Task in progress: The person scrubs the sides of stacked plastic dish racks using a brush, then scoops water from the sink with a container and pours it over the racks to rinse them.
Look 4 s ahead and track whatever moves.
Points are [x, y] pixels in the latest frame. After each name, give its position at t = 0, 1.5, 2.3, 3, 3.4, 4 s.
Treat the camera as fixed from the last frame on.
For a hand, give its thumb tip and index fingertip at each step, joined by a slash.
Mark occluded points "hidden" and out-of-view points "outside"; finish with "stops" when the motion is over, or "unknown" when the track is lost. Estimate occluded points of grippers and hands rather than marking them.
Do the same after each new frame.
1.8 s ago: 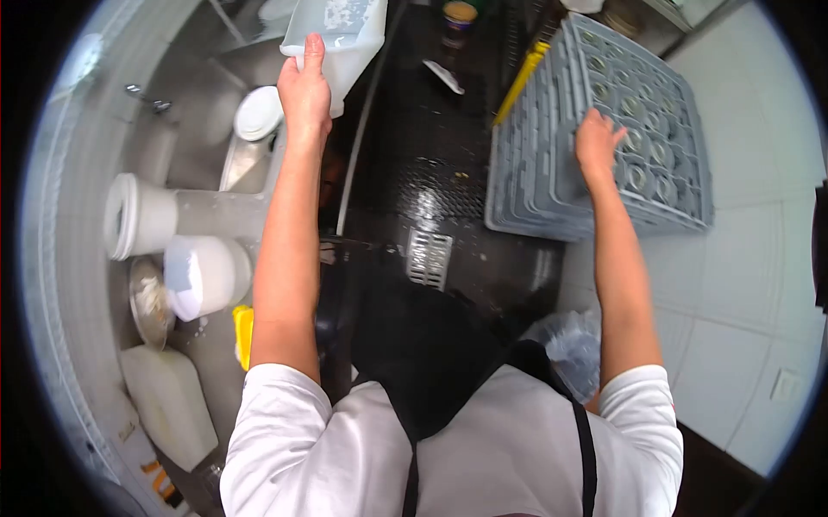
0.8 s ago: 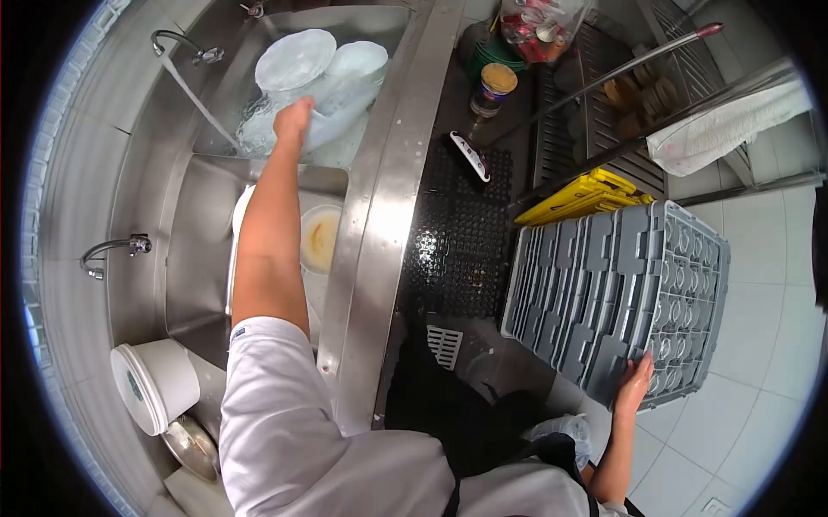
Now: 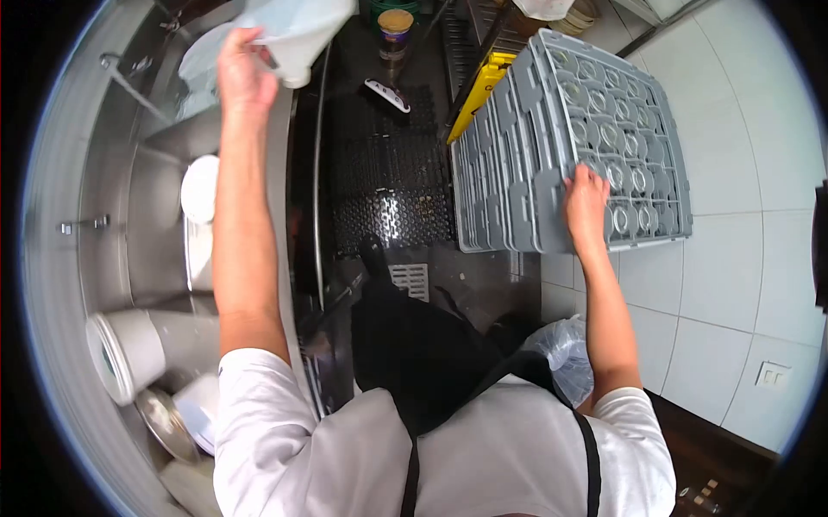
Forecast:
translucent white plastic jug scoop: [298, 28] [409, 241] [380, 222] [374, 204] [386, 209] [403, 214]
left hand: [255, 31]/[251, 35] [403, 273]/[398, 260] [373, 259]/[366, 244] [368, 239]/[362, 227] [377, 243]/[370, 231] [388, 251]/[383, 234]
right hand: [571, 181]/[577, 174] [572, 175]/[575, 165] [519, 144]/[523, 143] [504, 149]/[508, 146] [466, 200]/[475, 186] [502, 164]/[534, 148]

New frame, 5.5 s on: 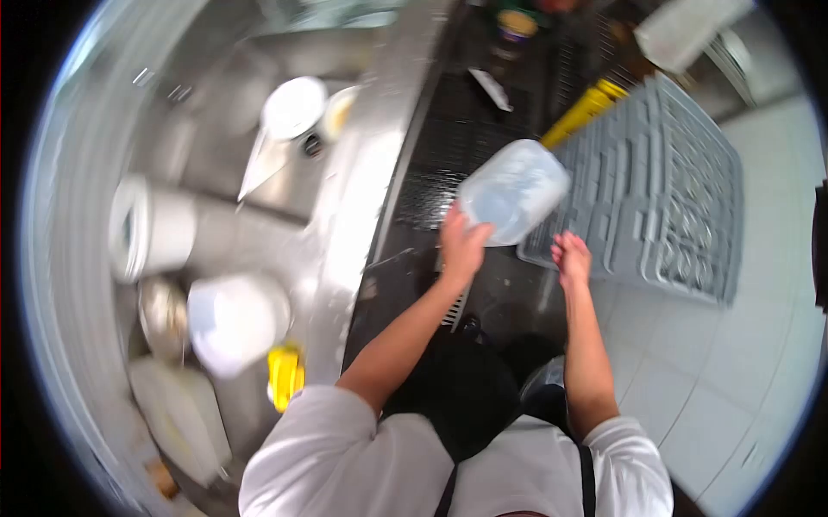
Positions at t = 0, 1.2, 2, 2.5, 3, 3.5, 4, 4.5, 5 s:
translucent white plastic jug scoop: [512, 193] [405, 303] [416, 315] [445, 271] [475, 252] [499, 243] [498, 250] [501, 248] [511, 255]
yellow scrub brush: [286, 376] [264, 397] [328, 166] [618, 166] [620, 152] [618, 169] [616, 177] [619, 172] [621, 160]
left hand: [485, 228]/[479, 210] [392, 334]/[386, 314] [400, 346]/[398, 328] [432, 312]/[426, 294] [463, 293]/[453, 275] [483, 285]/[473, 263] [480, 296]/[472, 273] [480, 296]/[474, 273] [490, 299]/[483, 274]
right hand: [568, 231]/[562, 233] [272, 427]/[261, 420] [257, 255]/[266, 188] [627, 175]/[607, 160] [617, 172]/[607, 153] [622, 186]/[613, 162] [627, 184]/[616, 165] [627, 185]/[616, 166] [620, 172]/[611, 162]

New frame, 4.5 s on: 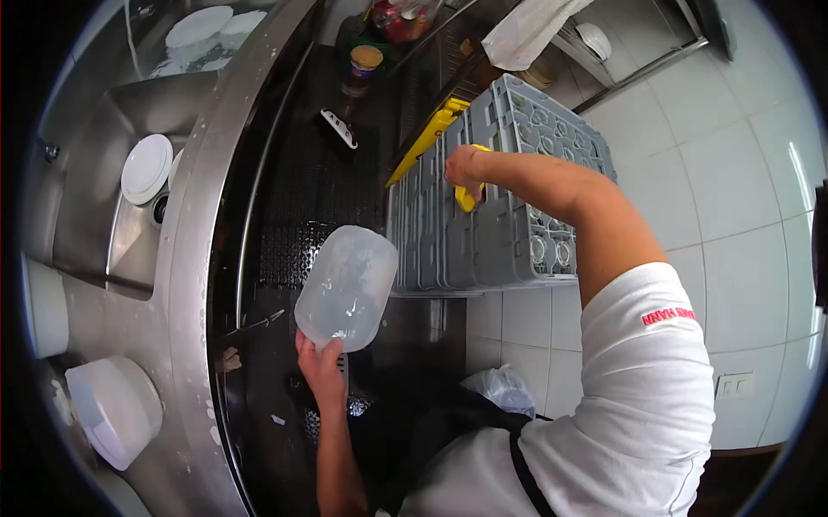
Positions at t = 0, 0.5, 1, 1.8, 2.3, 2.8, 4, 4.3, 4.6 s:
translucent white plastic jug scoop: [347, 287] [360, 292] [354, 290] [342, 305] [337, 309] [339, 313] [314, 319] stops
yellow scrub brush: [470, 181] [470, 169] [467, 158] [468, 169] [468, 153] [467, 169] [472, 151] stops
left hand: [337, 343]/[325, 319] [349, 344]/[336, 319] [343, 343]/[328, 318] [333, 356]/[321, 332] [327, 362]/[313, 337] [328, 365]/[314, 340] [307, 373]/[293, 348] stops
right hand: [479, 191]/[465, 175] [470, 180]/[458, 173] [470, 184]/[459, 165] [472, 189]/[459, 172] [467, 177]/[459, 165] [473, 188]/[462, 172] [474, 180]/[461, 161] stops

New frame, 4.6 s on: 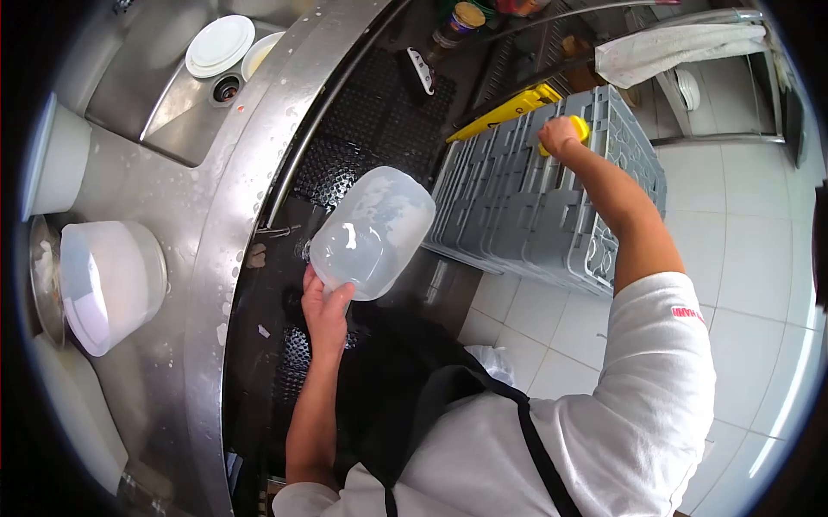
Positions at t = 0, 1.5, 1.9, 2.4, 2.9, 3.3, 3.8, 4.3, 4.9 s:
translucent white plastic jug scoop: [373, 233] [316, 285] [494, 205] [511, 122] [347, 204] [438, 170] outside outside outside
yellow scrub brush: [564, 136] [86, 180] stops
left hand: [348, 287]/[339, 258] [304, 325]/[301, 303] [491, 223]/[466, 194] [502, 133]/[477, 119] [343, 224]/[324, 217] [443, 196]/[419, 181] outside outside outside
right hand: [551, 163]/[547, 144] [321, 252]/[349, 215] [497, 379]/[515, 375] [506, 391]/[525, 390] [466, 403]/[492, 398] [476, 369]/[498, 364] [643, 304]/[652, 307] [666, 220]/[676, 223] [632, 96]/[642, 102]

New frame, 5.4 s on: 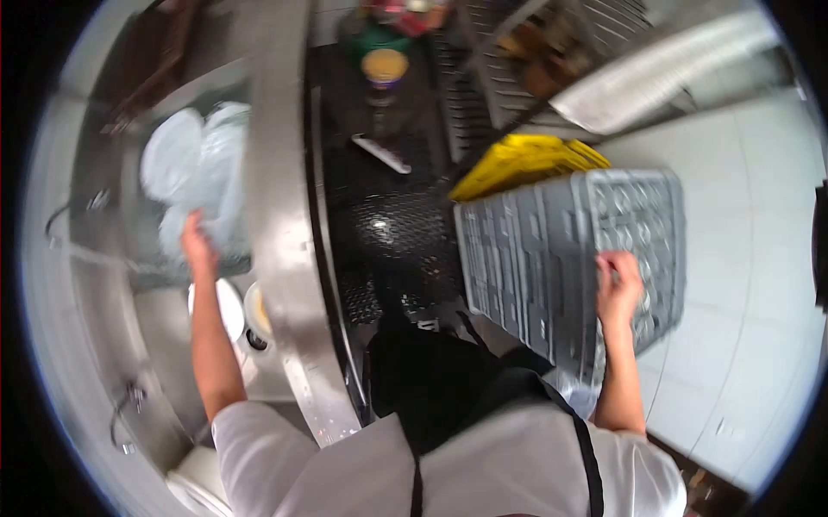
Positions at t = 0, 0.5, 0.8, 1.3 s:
translucent white plastic jug scoop: [222, 181] [293, 163] [505, 208] [570, 285]
left hand: [195, 213]/[199, 209] [232, 208]/[231, 221] [453, 212]/[447, 214] [548, 306]/[536, 297]
right hand: [602, 259]/[605, 256] [557, 226]/[564, 224] [566, 184]/[569, 172] [575, 246]/[579, 219]

